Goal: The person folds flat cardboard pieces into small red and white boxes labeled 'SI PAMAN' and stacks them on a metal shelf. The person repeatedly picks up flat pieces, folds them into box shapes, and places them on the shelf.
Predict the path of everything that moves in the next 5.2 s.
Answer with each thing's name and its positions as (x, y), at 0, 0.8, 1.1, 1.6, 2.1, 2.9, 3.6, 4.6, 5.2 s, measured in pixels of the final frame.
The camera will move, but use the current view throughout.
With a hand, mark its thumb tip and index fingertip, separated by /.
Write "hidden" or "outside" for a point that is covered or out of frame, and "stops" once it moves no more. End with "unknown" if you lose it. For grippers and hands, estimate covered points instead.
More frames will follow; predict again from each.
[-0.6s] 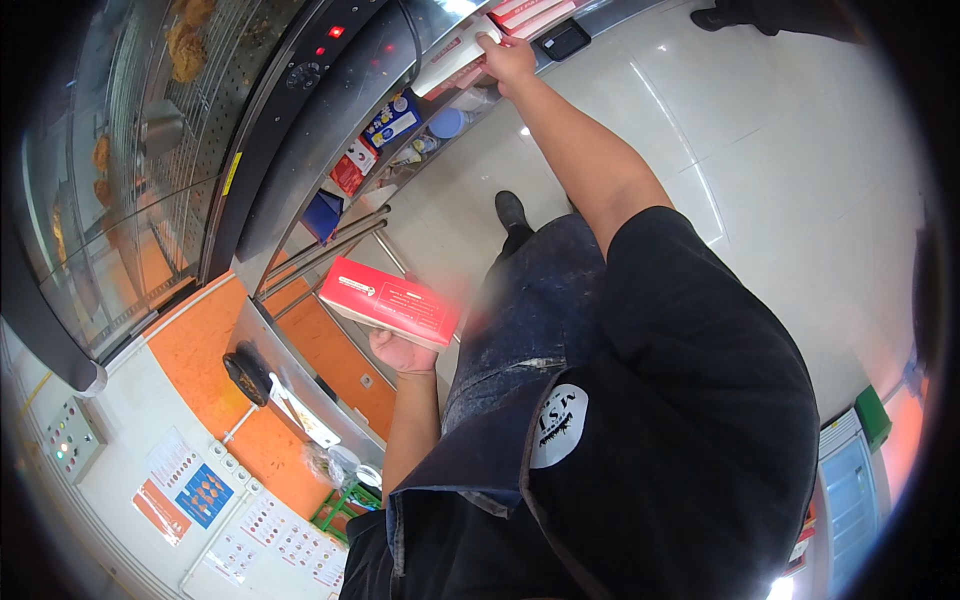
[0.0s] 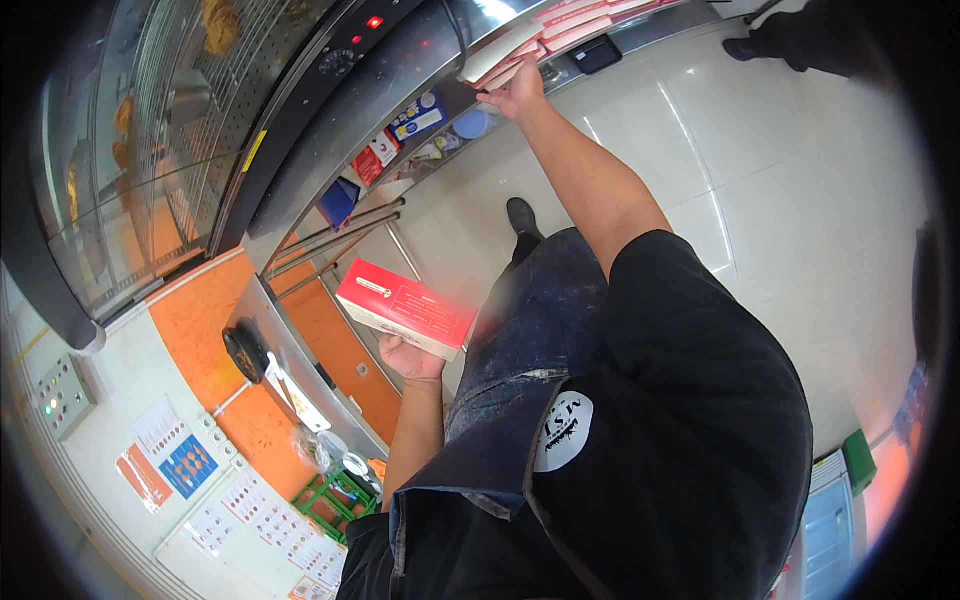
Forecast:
red and white SI PAMAN box: (405, 310) (430, 246) (460, 209) (509, 166) (536, 167) (548, 209) (559, 218) (512, 179) (517, 182)
red and white SI PAMAN box: (502, 52) hidden hidden hidden (485, 33) stops
stack of red SI PAMAN boxes: hidden hidden hidden (384, 58) (384, 58) (392, 31) (415, 48) (380, 78) (380, 78)
left hand: (396, 336)/(396, 289) (408, 266)/(423, 246) (440, 222)/(450, 204) (474, 174)/(471, 151) (455, 66)/(448, 44) (406, 41)/(370, 43) (446, 72)/(427, 48) (471, 173)/(468, 138) (482, 181)/(492, 169)
right hand: (528, 46)/(505, 54) (477, 243)/(476, 221) (484, 229)/(516, 216) (521, 186)/(537, 169) (556, 190)/(556, 174) (563, 233)/(570, 218) (570, 240)/(577, 227) (542, 186)/(544, 168) (525, 198)/(537, 180)

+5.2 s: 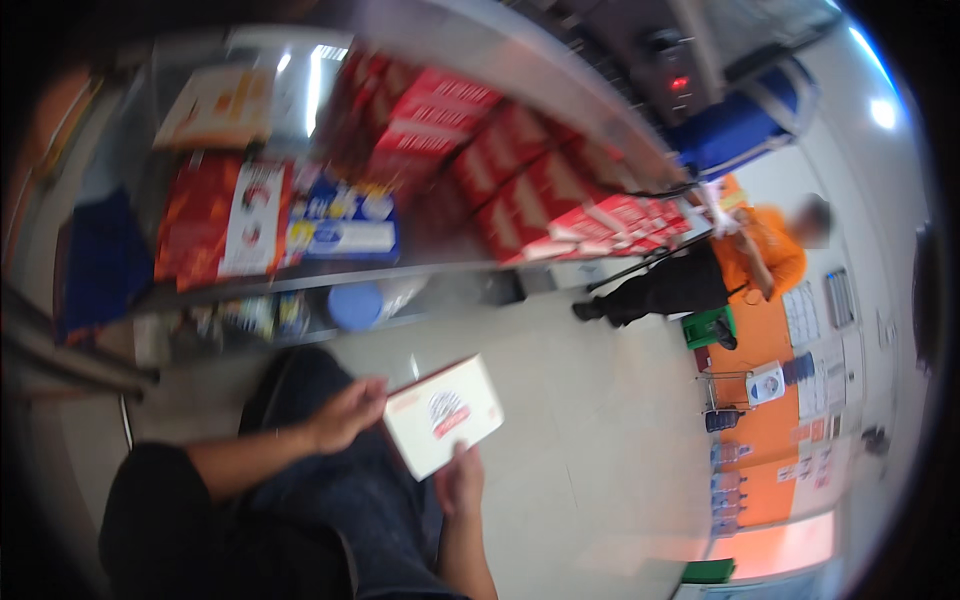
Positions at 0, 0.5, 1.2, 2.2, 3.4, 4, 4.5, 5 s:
red and white SI PAMAN box: (442, 415) (450, 230) (425, 157) (425, 157) hidden hidden hidden hidden
left hand: (381, 403)/(386, 388) (354, 392)/(356, 381) (336, 358)/(342, 339) (382, 197)/(365, 149) (549, 493)/(556, 479) (505, 356)/(499, 355) (650, 452)/(643, 449) (700, 530)/(699, 530)
right hand: (459, 442)/(461, 418) (510, 257)/(489, 242) (416, 284)/(424, 270) (456, 440)/(453, 431) (517, 578)/(501, 580) outside outside outside

